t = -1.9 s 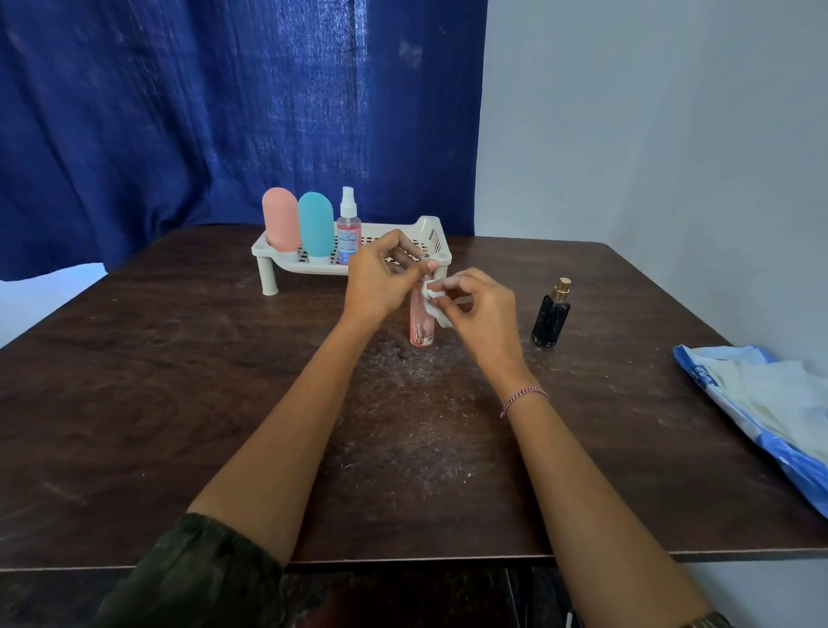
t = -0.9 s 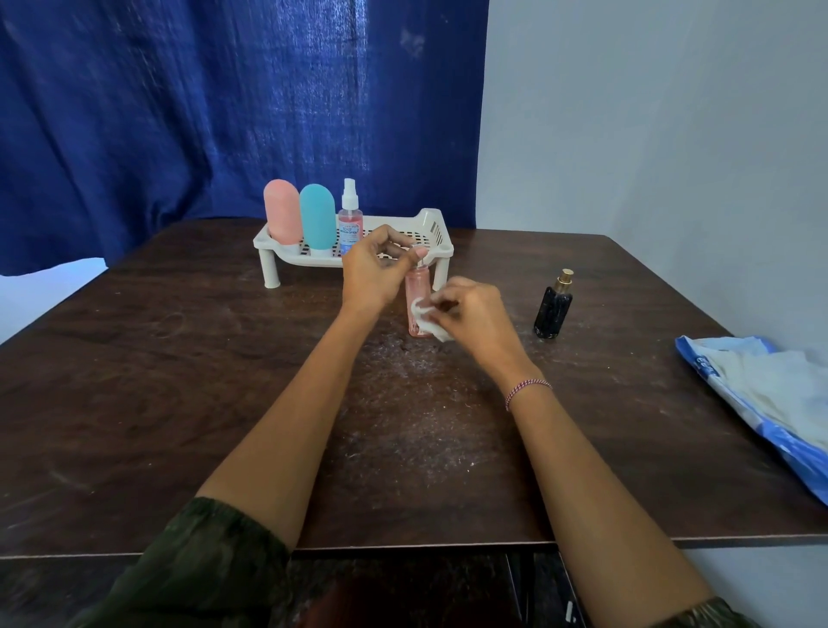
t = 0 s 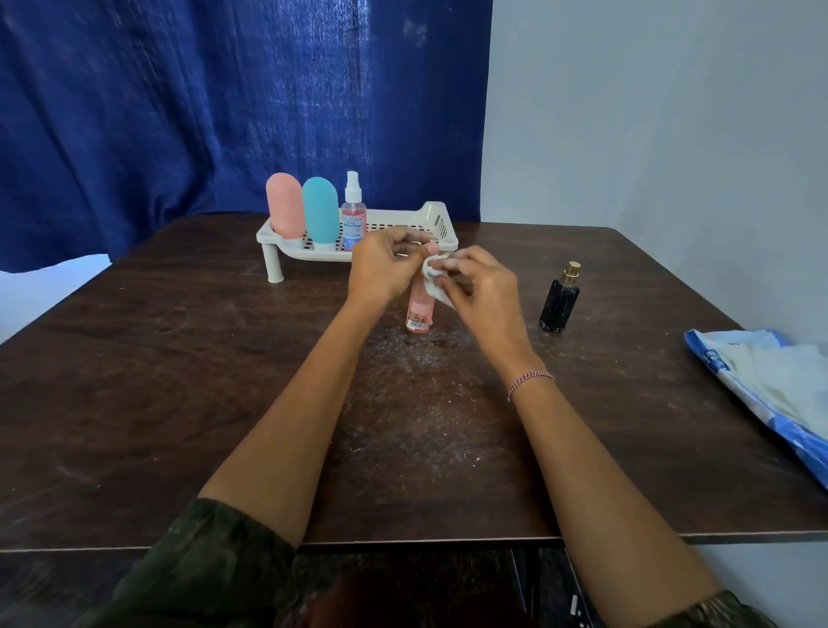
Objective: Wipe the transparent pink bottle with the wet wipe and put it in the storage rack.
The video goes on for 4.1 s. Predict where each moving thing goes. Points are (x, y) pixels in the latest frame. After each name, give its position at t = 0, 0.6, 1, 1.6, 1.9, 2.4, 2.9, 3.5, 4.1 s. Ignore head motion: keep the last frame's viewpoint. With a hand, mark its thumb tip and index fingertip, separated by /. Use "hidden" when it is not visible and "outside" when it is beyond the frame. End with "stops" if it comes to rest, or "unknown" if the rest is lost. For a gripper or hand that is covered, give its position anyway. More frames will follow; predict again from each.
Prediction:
crumpled white wet wipe: (435, 278) (415, 324) (424, 278) (439, 272) (429, 270) (444, 262) (451, 268) (449, 275) (431, 290)
left hand: (430, 246)/(427, 239) (410, 240)/(410, 230) (419, 245)/(420, 235) (418, 247)/(433, 241) (419, 249)/(437, 241) (440, 292)/(448, 225) (444, 298)/(448, 221) (433, 288)/(431, 235) (424, 276)/(426, 235)
right hand: (436, 282)/(437, 263) (421, 326)/(412, 312) (430, 287)/(427, 268) (444, 278)/(438, 261) (437, 279)/(431, 259) (444, 266)/(445, 237) (451, 253)/(446, 249) (448, 262)/(449, 244) (434, 278)/(429, 260)

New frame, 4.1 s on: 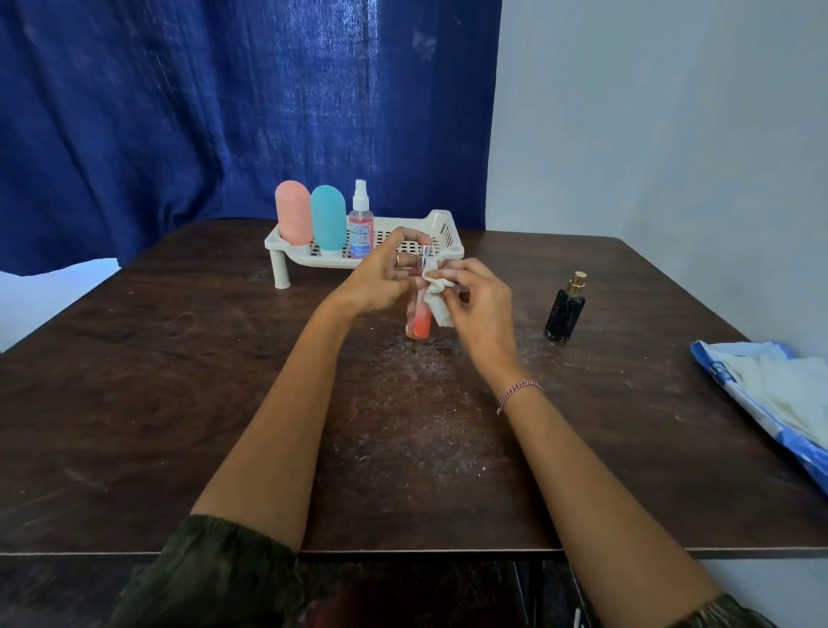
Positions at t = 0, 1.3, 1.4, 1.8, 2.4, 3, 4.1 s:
crumpled white wet wipe: (437, 298) (419, 299) (419, 300) (429, 330) (439, 272) (420, 315) (439, 278)
left hand: (431, 284)/(433, 243) (427, 254)/(413, 247) (429, 253)/(413, 246) (412, 247)/(396, 244) (423, 255)/(412, 250) (406, 253)/(403, 243) (420, 265)/(432, 250)
right hand: (440, 286)/(436, 268) (421, 292)/(430, 269) (423, 293)/(430, 273) (432, 322)/(419, 312) (431, 284)/(429, 270) (428, 328)/(416, 313) (449, 287)/(442, 272)

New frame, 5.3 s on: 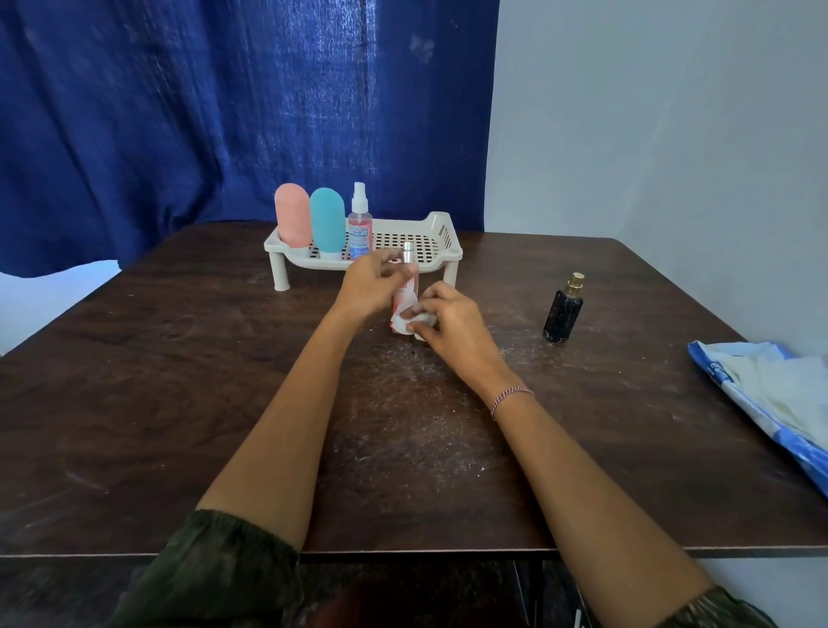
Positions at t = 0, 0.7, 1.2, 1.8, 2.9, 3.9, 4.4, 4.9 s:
transparent pink perfume bottle: (406, 291) (425, 299) (425, 302) (413, 266) (418, 260) (450, 277) (450, 294) (451, 279)
crumpled white wet wipe: (414, 320) (443, 274) (445, 275) (422, 282) (450, 274) (459, 272) (458, 270) (479, 258)
left hand: (413, 266)/(403, 252) (422, 280)/(427, 265) (432, 286)/(440, 271) (406, 252)/(412, 239) (408, 249)/(407, 244) (449, 281)/(457, 254) (455, 290)/(468, 269) (451, 268)/(458, 249)
right hand: (412, 326)/(407, 310) (440, 286)/(440, 264) (445, 283)/(450, 259) (430, 287)/(424, 269) (443, 278)/(450, 262) (448, 272)/(466, 253) (454, 274)/(454, 255) (468, 262)/(477, 242)

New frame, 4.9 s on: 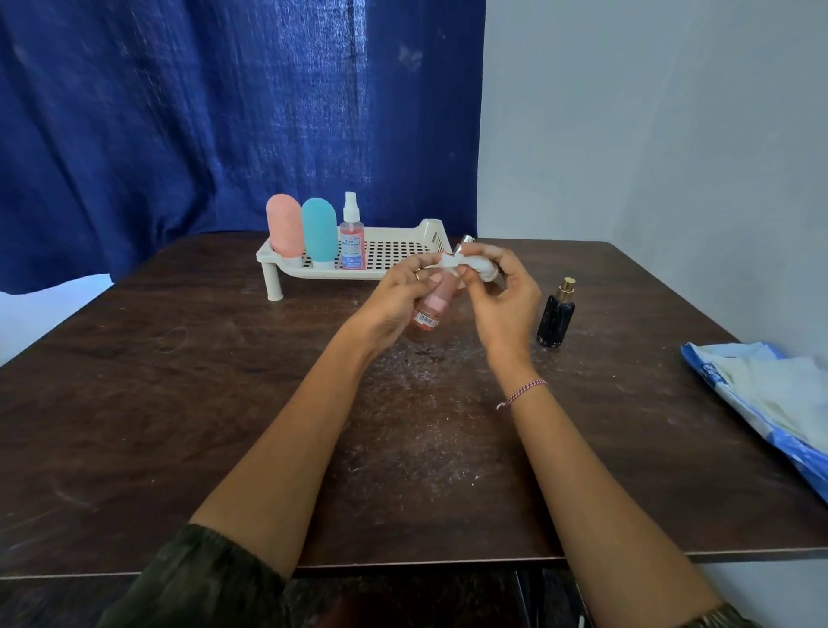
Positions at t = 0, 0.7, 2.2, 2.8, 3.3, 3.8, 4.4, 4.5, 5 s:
transparent pink perfume bottle: (442, 286) (447, 287) (408, 253) (401, 255) (393, 244) (389, 233) (382, 237) stops
crumpled white wet wipe: (470, 265) (484, 266) (438, 312) (422, 347) stops
left hand: (443, 275)/(449, 257) (453, 284)/(463, 272) (407, 247)/(395, 236) (404, 252)/(382, 237) (405, 255)/(383, 237) (380, 258)/(378, 237) (383, 267)/(376, 247) (384, 268)/(378, 247) (389, 264)/(378, 245)
right hand: (459, 269)/(467, 249) (471, 262)/(483, 245) (434, 308)/(455, 285) (410, 293)/(424, 264) (395, 253)/(408, 238) (388, 247)/(398, 224) (387, 252)/(386, 235) (386, 252)/(386, 238) (390, 248)/(391, 242)

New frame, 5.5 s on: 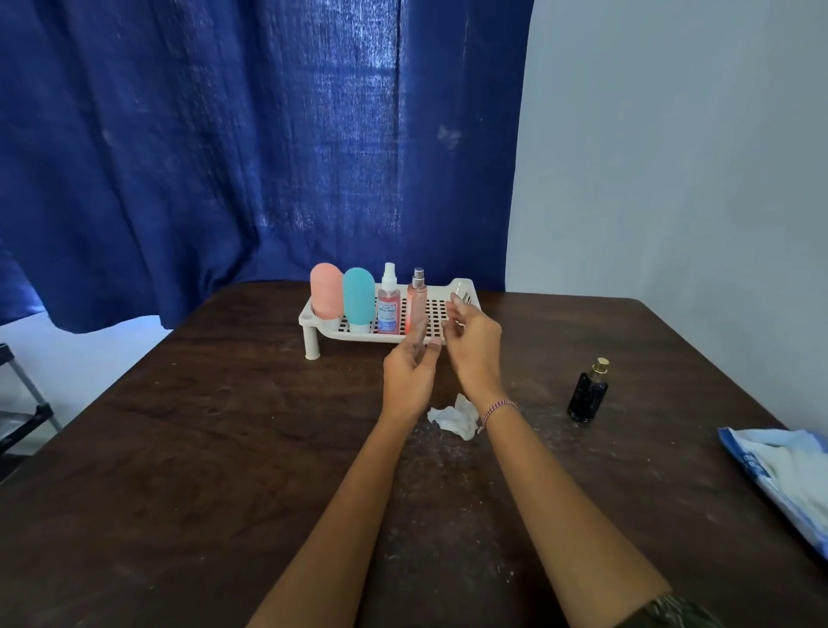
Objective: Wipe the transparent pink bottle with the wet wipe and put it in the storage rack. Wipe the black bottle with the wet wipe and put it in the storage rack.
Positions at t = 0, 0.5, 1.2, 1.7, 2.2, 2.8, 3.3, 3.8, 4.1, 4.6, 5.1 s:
crumpled white wet wipe: (455, 417) (455, 417) (455, 417) (455, 417) (455, 417) (455, 417) (455, 417) (455, 425) (457, 428) (505, 364) (496, 376)
black bottle with gold cap: (589, 394) (589, 394) (589, 394) (578, 391) (509, 372) (485, 384) (477, 382) (478, 381) (479, 381) (482, 391) (488, 399)
left hand: (436, 339)/(424, 316) (497, 352)/(491, 324) (573, 396)/(561, 357) (573, 394)/(570, 372) (508, 372)/(502, 356) (488, 383)/(477, 365) (482, 385)/(472, 346) (483, 379)/(474, 355) (481, 378)/(472, 358) (487, 384)/(476, 367) (491, 392)/(482, 382)
right hand: (447, 319)/(456, 296) (522, 335)/(518, 308) (625, 378)/(626, 352) (589, 397)/(595, 378) (518, 378)/(522, 358) (509, 379)/(512, 356) (482, 400)/(479, 396) (446, 430)/(459, 417) (458, 437)/(463, 426) (503, 373)/(512, 347) (487, 379)/(494, 370)

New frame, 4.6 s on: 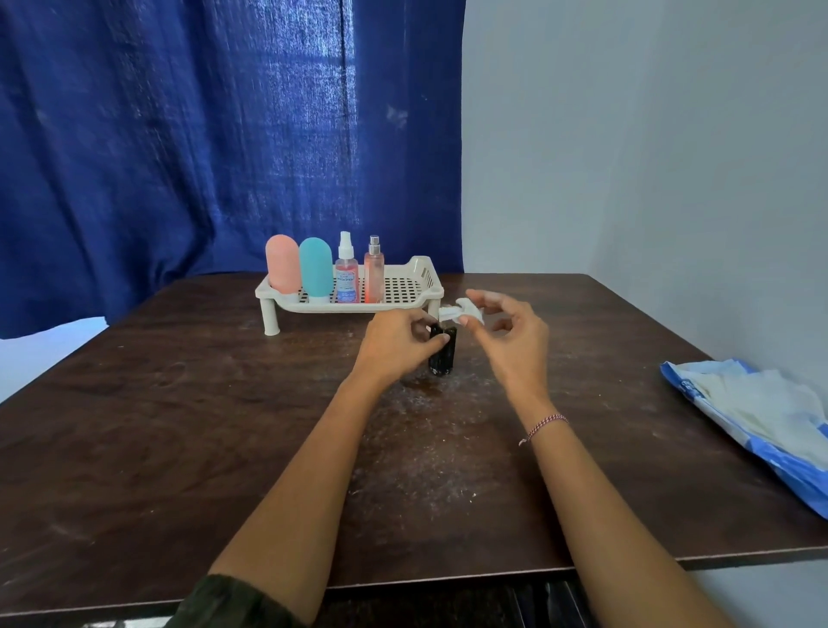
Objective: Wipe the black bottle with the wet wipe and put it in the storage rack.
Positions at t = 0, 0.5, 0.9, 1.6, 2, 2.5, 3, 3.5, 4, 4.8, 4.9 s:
crumpled white wet wipe: (461, 312) (454, 325) (472, 325) (479, 330) (464, 325) (461, 331) (447, 333) (441, 331) (431, 336) (436, 345) (429, 349)
black bottle with gold cap: (442, 344) (448, 350) (456, 351) (459, 349) (452, 346) (442, 345) (434, 345) (430, 346) (420, 349) stops
left hand: (446, 336)/(435, 324) (450, 343)/(442, 336) (461, 350)/(458, 331) (457, 351)/(461, 323) (449, 342)/(453, 298) (435, 318)/(454, 293) (434, 318)/(440, 296) (428, 316)/(442, 302) (419, 313)/(425, 302) stops
right hand: (459, 319)/(466, 293) (445, 327)/(451, 317) (460, 314)/(459, 311) (470, 320)/(467, 321) (461, 322)/(469, 299) (454, 330)/(464, 312) (447, 335)/(447, 318) (448, 338)/(437, 317) (437, 350)/(424, 328) (438, 351)/(427, 331) (433, 358)/(422, 338)

